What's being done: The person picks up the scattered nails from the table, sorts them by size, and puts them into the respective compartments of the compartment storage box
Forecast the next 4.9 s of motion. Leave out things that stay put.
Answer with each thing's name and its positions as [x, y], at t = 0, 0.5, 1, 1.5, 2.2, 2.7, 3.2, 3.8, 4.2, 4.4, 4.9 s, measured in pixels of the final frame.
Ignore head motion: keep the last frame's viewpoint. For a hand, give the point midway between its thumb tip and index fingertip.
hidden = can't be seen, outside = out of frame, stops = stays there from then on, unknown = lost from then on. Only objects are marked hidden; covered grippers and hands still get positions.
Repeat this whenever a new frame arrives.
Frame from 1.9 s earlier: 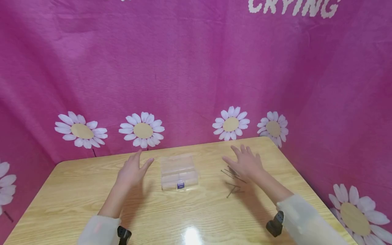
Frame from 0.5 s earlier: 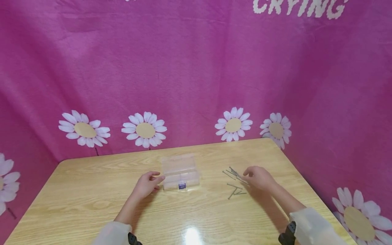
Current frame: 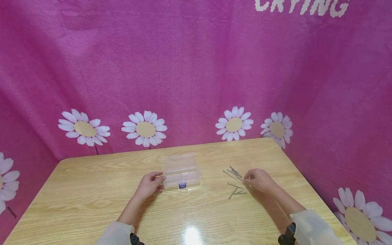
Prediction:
metal nail: [239, 178] [240, 178] [240, 178] [240, 179] [240, 177] [236, 173] [229, 170] [219, 171] [212, 170] [209, 170] [200, 170]
right hand: [244, 178] [244, 178] [244, 178] [244, 178] [244, 176] [238, 172] [232, 170] [224, 169] [217, 168] [214, 167] [206, 167]

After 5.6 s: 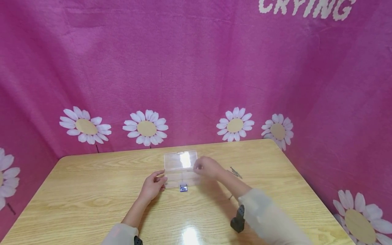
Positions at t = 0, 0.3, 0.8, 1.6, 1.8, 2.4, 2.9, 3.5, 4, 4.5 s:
metal nail: [192, 170] [187, 171] [181, 172] [174, 172] [174, 172] [173, 178] stops
right hand: [197, 168] [193, 169] [186, 170] [180, 170] [179, 170] [178, 169] [184, 169] [200, 168] [214, 170] [226, 176]

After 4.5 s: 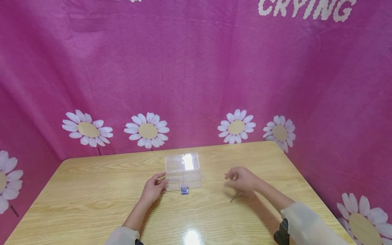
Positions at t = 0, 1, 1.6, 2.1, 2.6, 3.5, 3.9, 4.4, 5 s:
metal nail: [243, 196] [243, 196] [243, 196] [242, 196] [241, 196] [240, 197] [240, 195] [238, 185] [229, 179]
right hand: [227, 178] [240, 190] [243, 193] [243, 194] [242, 193] [242, 193] [242, 190] [241, 183] [232, 177]

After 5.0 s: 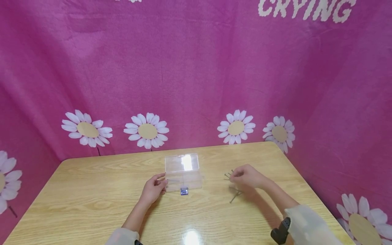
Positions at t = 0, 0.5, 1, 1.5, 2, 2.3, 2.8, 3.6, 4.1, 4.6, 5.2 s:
metal nail: [228, 180] [219, 178] [209, 176] [198, 174] [189, 173] [184, 173] [177, 173] [173, 176] [173, 176] [173, 180] [173, 180]
right hand: [231, 177] [223, 176] [213, 174] [203, 172] [195, 171] [189, 172] [181, 172] [178, 174] [178, 173] [178, 173] [183, 172]

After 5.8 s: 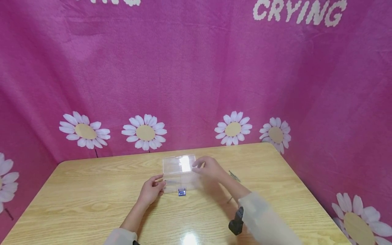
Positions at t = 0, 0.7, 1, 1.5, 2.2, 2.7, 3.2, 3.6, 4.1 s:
right hand: [196, 166] [217, 168] [226, 171] [233, 173] [233, 175] [233, 175] [234, 174] [235, 173] [229, 170]

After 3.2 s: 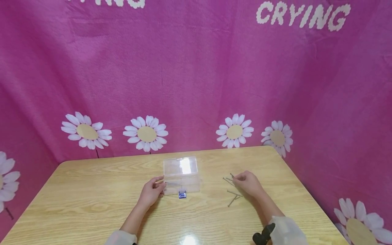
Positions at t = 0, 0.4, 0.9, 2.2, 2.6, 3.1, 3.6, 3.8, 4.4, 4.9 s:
metal nail: [231, 179] [233, 179] [227, 175] [203, 174] [198, 175] [191, 176] [185, 178] [182, 177] [176, 177] [174, 179]
right hand: [235, 177] [236, 176] [231, 173] [207, 172] [202, 172] [196, 173] [190, 175] [187, 175] [182, 175] [179, 176]

